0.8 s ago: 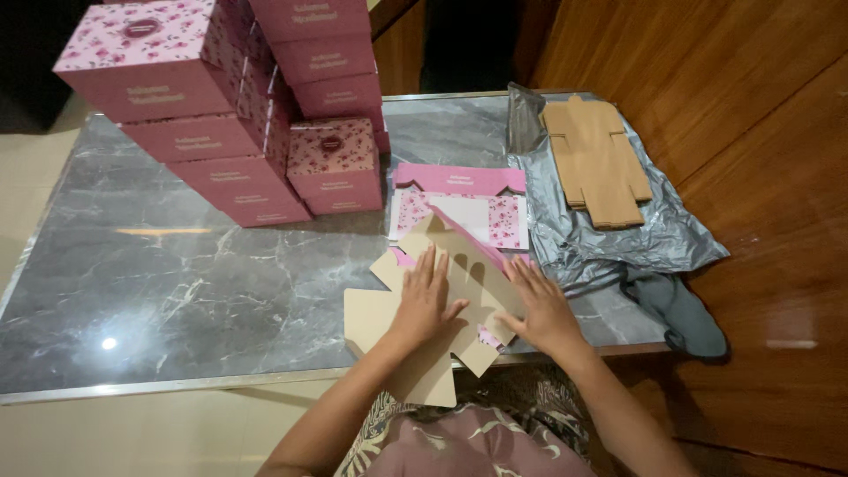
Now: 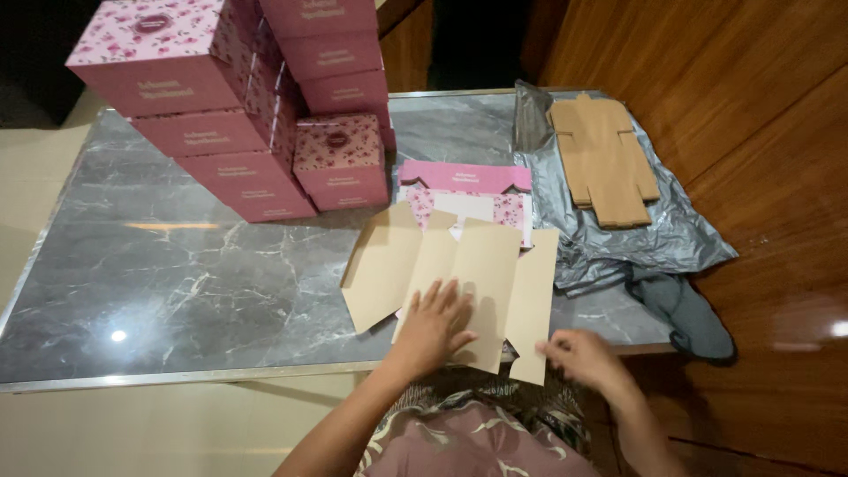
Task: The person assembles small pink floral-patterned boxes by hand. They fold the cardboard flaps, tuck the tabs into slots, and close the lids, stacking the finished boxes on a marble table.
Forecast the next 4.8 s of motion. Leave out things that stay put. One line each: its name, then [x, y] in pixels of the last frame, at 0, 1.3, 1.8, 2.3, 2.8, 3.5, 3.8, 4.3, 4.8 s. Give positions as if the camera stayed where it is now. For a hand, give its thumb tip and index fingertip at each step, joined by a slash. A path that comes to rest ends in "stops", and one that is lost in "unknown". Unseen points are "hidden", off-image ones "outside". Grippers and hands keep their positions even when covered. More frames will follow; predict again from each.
flat pink box blank with tan inside: [457, 285] [456, 283] [452, 282] [466, 293] [467, 295] [469, 300] [475, 303] [483, 301] [485, 308]
left hand: [474, 337]/[468, 294] [532, 348]/[535, 301] [526, 345]/[529, 308] [497, 322]/[499, 289] [499, 321]/[500, 288] [475, 300]/[478, 266] [472, 311]/[455, 266] [491, 310]/[469, 267] [473, 300]/[463, 269]
right hand: [541, 348]/[552, 359] [560, 284]/[526, 266] [561, 293]/[522, 271] [510, 244]/[516, 223] [514, 260]/[509, 230] [501, 279]/[500, 260] [481, 221]/[476, 208] [475, 219]/[478, 216] [472, 277]/[461, 262]

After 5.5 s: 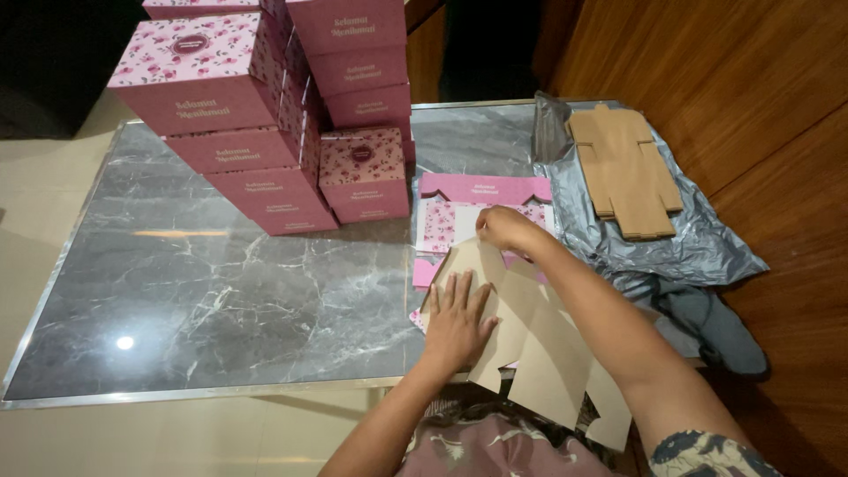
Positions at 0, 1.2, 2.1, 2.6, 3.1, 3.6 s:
flat pink box blank with tan inside: [523, 331] [541, 338] [530, 343] [479, 247] [499, 253] [487, 243]
left hand: [496, 320]/[485, 282] [465, 309]/[457, 271] [437, 285]/[434, 255] [433, 325]/[392, 292] [483, 336]/[482, 313] [535, 338]/[538, 308]
right hand: [483, 233]/[482, 230] [483, 287]/[474, 261] [506, 321]/[495, 300] [553, 337]/[562, 312] [570, 306]/[596, 280] [564, 300]/[583, 276]

